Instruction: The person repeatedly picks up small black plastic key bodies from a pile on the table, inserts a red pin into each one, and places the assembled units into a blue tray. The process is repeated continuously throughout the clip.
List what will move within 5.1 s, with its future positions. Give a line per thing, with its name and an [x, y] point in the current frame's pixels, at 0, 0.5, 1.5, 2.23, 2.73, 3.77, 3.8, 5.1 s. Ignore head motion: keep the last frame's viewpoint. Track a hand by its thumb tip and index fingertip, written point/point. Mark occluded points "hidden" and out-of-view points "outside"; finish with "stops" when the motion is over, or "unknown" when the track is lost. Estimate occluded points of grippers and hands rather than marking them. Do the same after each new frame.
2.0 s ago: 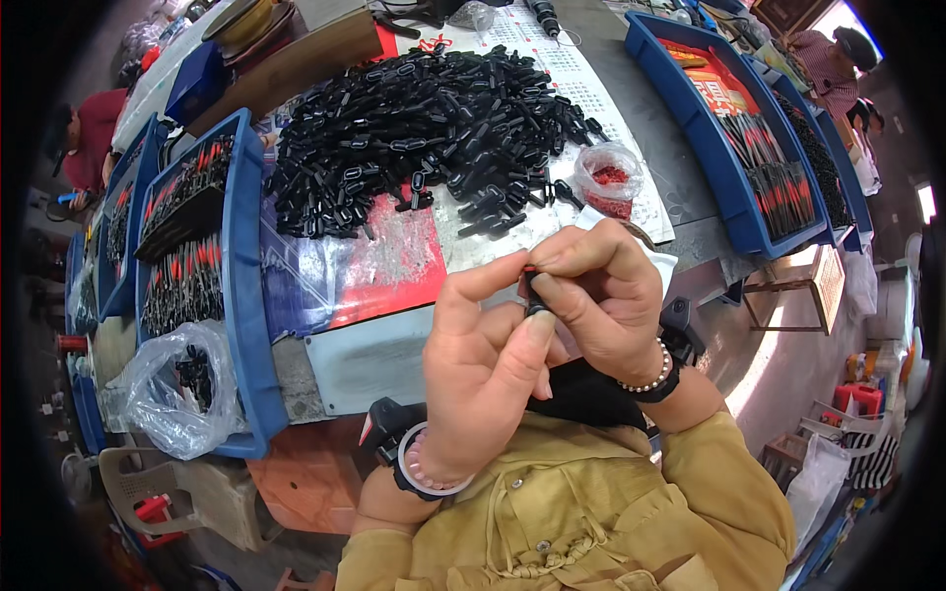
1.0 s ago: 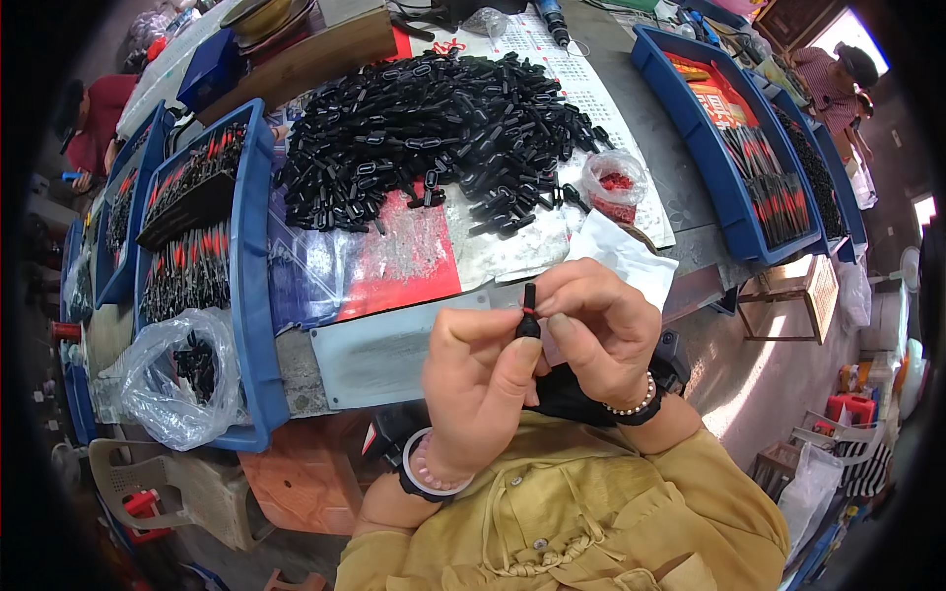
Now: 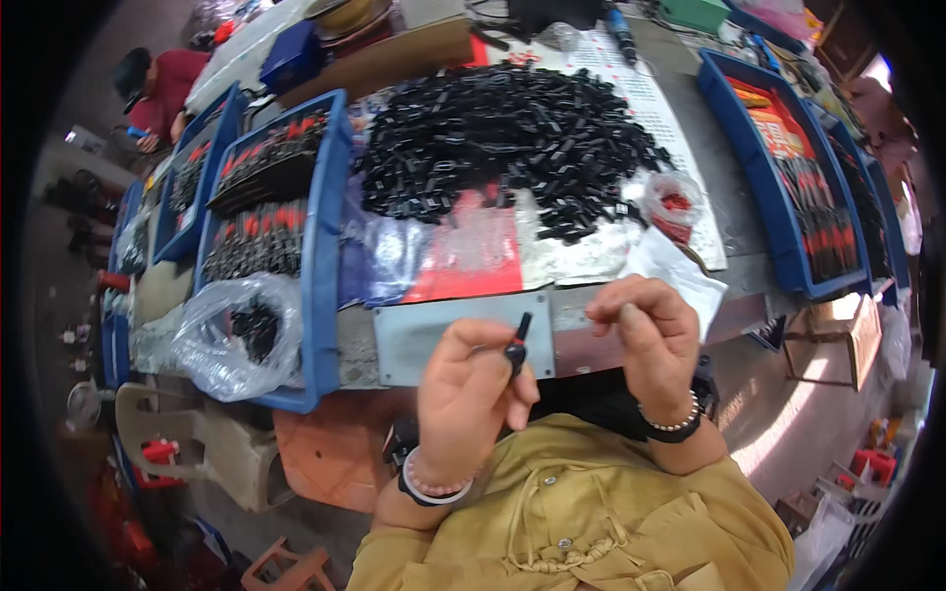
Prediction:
black plastic key body: hidden hidden [553, 301] [600, 355] [566, 359] [598, 354] stops
left hand: [489, 355]/[502, 331] [272, 304]/[251, 286] [540, 302]/[528, 272] [592, 367]/[592, 338] [561, 370]/[573, 349] [586, 365]/[600, 351] [588, 363]/[602, 350] [593, 369]/[587, 334]
right hand: [626, 310]/[608, 306] [620, 337]/[610, 332] [598, 346]/[595, 311] [623, 354]/[622, 342] [676, 206]/[672, 199] [678, 200]/[676, 203] [676, 212]/[671, 215] [599, 350]/[607, 330]

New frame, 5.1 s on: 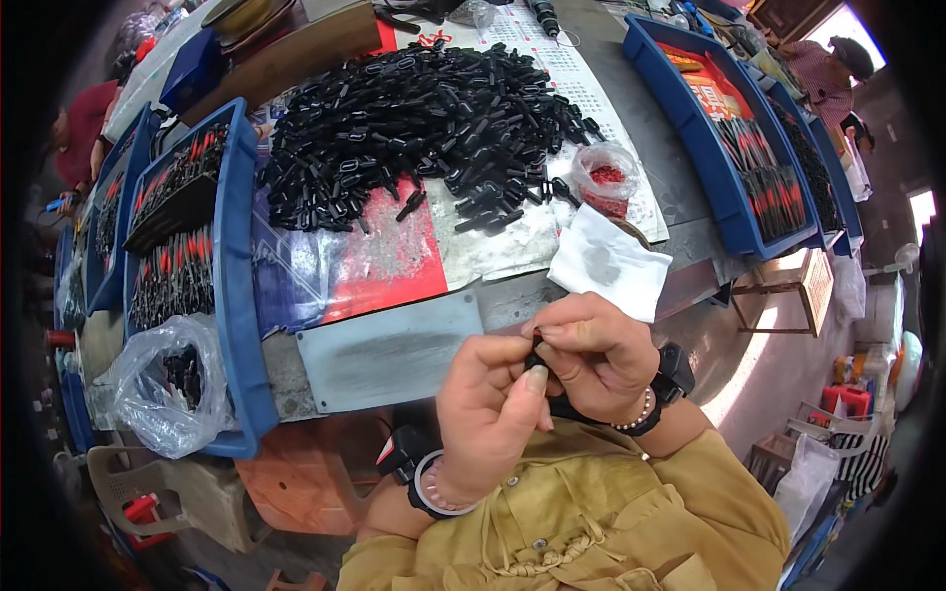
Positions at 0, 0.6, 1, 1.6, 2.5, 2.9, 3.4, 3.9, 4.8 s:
black plastic key body: [535, 353] [528, 354] [534, 351] [548, 357] [494, 368] hidden hidden hidden hidden
tiny red ring: [537, 338] [531, 347] [539, 341] [551, 354] [495, 362] hidden hidden hidden hidden
left hand: [536, 374]/[524, 336] [523, 380]/[507, 345] [527, 375]/[512, 332] [539, 384]/[532, 335] [460, 376]/[483, 340] [169, 414]/[157, 388] outside/[603, 581] [423, 380]/[411, 341] [472, 526]/[519, 381]
right hand: [540, 353]/[546, 332] [549, 369]/[553, 344] [559, 353]/[558, 336] [557, 370]/[564, 346] [566, 339]/[545, 327] [585, 331]/[567, 332] [582, 355]/[565, 357] [596, 347]/[579, 348] [551, 369]/[539, 326]

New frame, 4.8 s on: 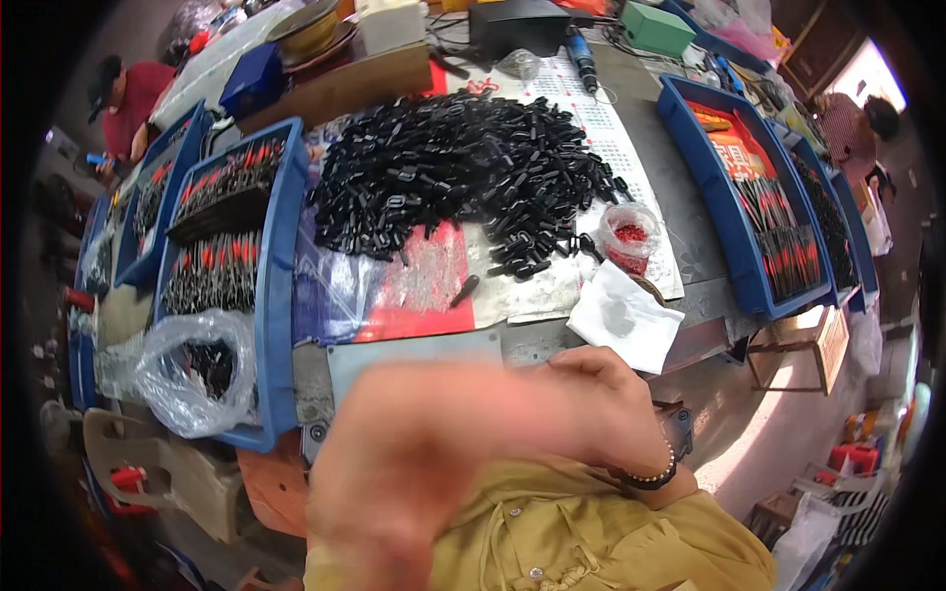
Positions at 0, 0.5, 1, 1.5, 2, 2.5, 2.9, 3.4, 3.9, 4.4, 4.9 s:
black plastic key body: [464, 291] [464, 291] [464, 291] [472, 319] [483, 354] [509, 378] [521, 384] [529, 383] [545, 390] [536, 388] [522, 381]
right hand: [560, 407]/[554, 367] [537, 431]/[525, 409] [528, 432]/[519, 419] [587, 410]/[579, 397] [640, 240]/[636, 234] [633, 235]/[634, 234] [628, 237]/[634, 234] [635, 227]/[634, 217] [635, 236]/[632, 232] [553, 336]/[545, 326] [540, 340]/[535, 332]

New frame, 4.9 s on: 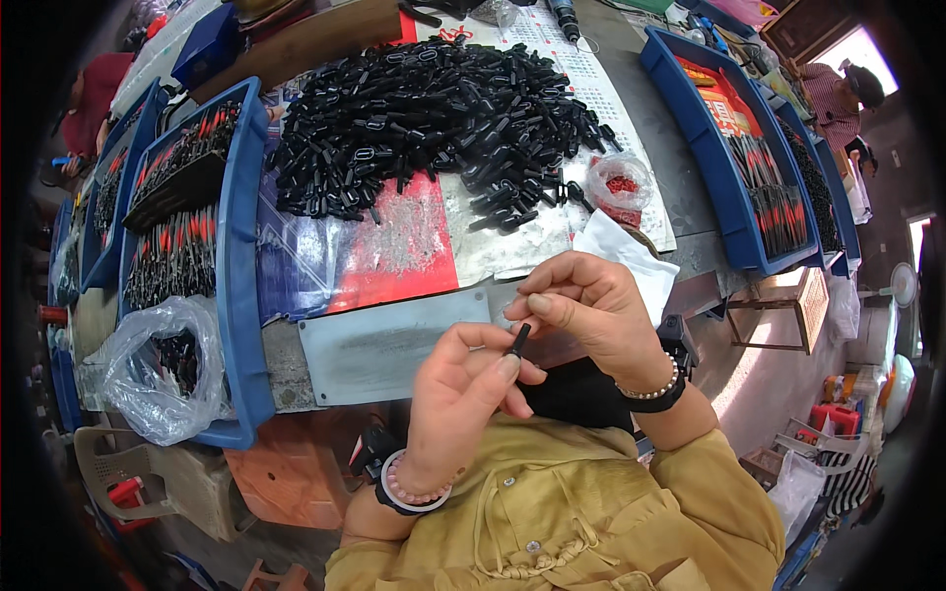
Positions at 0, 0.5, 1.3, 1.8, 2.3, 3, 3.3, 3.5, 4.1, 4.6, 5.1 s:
black plastic key body: [517, 344] [519, 344] [538, 352] [522, 352] [524, 358] [185, 402] hidden hidden hidden hidden hidden
tiny red ring: hidden hidden [542, 334] [525, 341] [524, 362] hidden hidden hidden hidden hidden hidden
left hand: [506, 359]/[508, 339] [509, 364]/[506, 342] [536, 377]/[521, 330] [520, 378]/[503, 334] [516, 381]/[503, 348] [186, 414]/[178, 384] [171, 347]/[148, 329] [355, 279]/[338, 246] [384, 223]/[384, 203] [501, 364]/[496, 340] [532, 393]/[531, 357]
right hand: [536, 298]/[529, 289] [529, 312]/[514, 314] [544, 354]/[553, 339] [550, 352]/[548, 334] [549, 363]/[541, 354] [607, 324]/[587, 320] [570, 353]/[556, 352] [569, 362]/[555, 359] [547, 382]/[538, 375] [547, 372]/[542, 343] [636, 241]/[632, 230]

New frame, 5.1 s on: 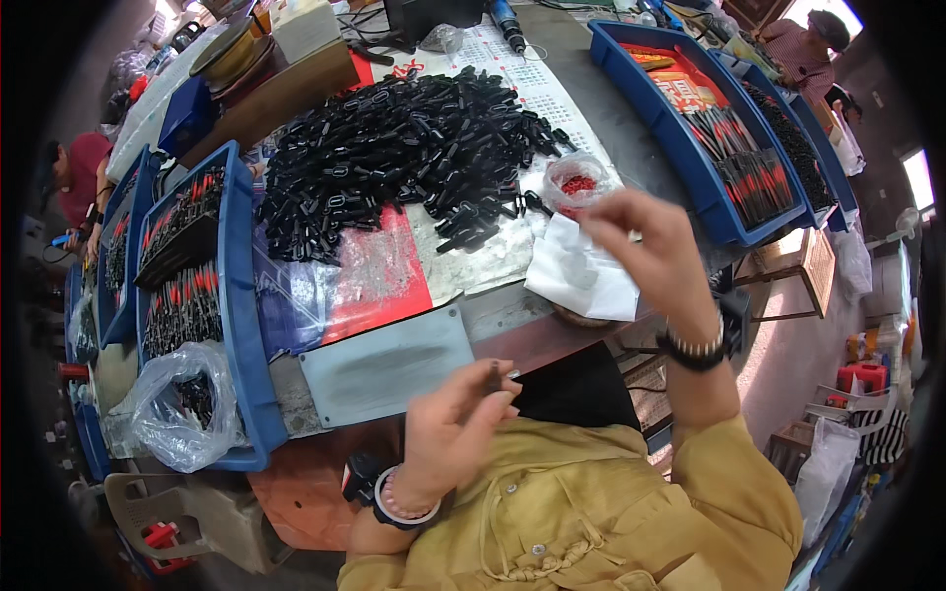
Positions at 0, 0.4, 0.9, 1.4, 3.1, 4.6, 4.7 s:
black plastic key body: [492, 380] [462, 379] [475, 380] [491, 380] [498, 379] [494, 390] [494, 391]
left hand: [508, 396]/[503, 362] [463, 396]/[481, 364] [468, 390]/[490, 364] [484, 393]/[504, 365] [489, 394]/[511, 373] [492, 412]/[473, 378] [493, 413]/[473, 379]
right hand: [587, 237]/[584, 228] [579, 183]/[574, 184] [588, 174]/[589, 170] [581, 182]/[589, 178] [494, 322]/[482, 322] [501, 386]/[509, 376] [502, 388]/[510, 378]

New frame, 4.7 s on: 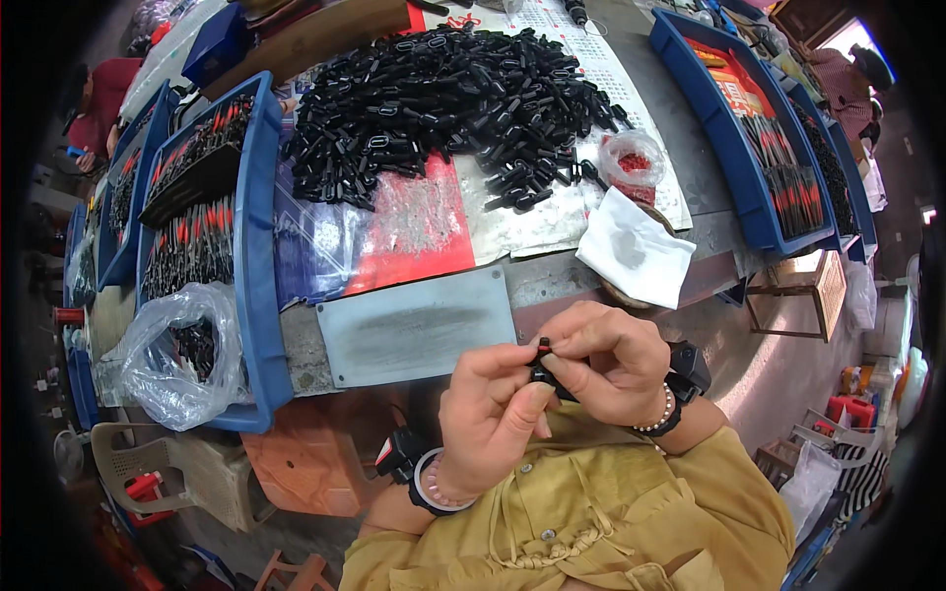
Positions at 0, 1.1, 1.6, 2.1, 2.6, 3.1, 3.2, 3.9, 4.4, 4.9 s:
black plastic key body: [542, 363] [523, 355] [253, 400] hidden hidden hidden hidden hidden hidden hidden
black plastic key body: hidden hidden hidden hidden hidden [520, 343] [517, 352] [501, 368] [492, 382] [510, 372]
tiny red ring: [544, 349] [524, 350] hidden hidden hidden hidden hidden hidden hidden hidden
left hand: [539, 388]/[519, 349] [503, 370]/[506, 343] [253, 408]/[239, 383] [316, 334]/[303, 305] [485, 208]/[471, 199] [495, 359]/[494, 353] [482, 358]/[482, 350] [492, 363]/[504, 352] [497, 390]/[494, 363] [514, 383]/[512, 356]
right hand: [551, 361]/[564, 351] [560, 354]/[545, 349] [640, 277]/[622, 281] [744, 249]/[726, 254] [724, 291]/[712, 293] [551, 354]/[545, 326] [559, 359]/[550, 343] [673, 244]/[672, 233] [622, 164]/[622, 165] [642, 156]/[646, 153]

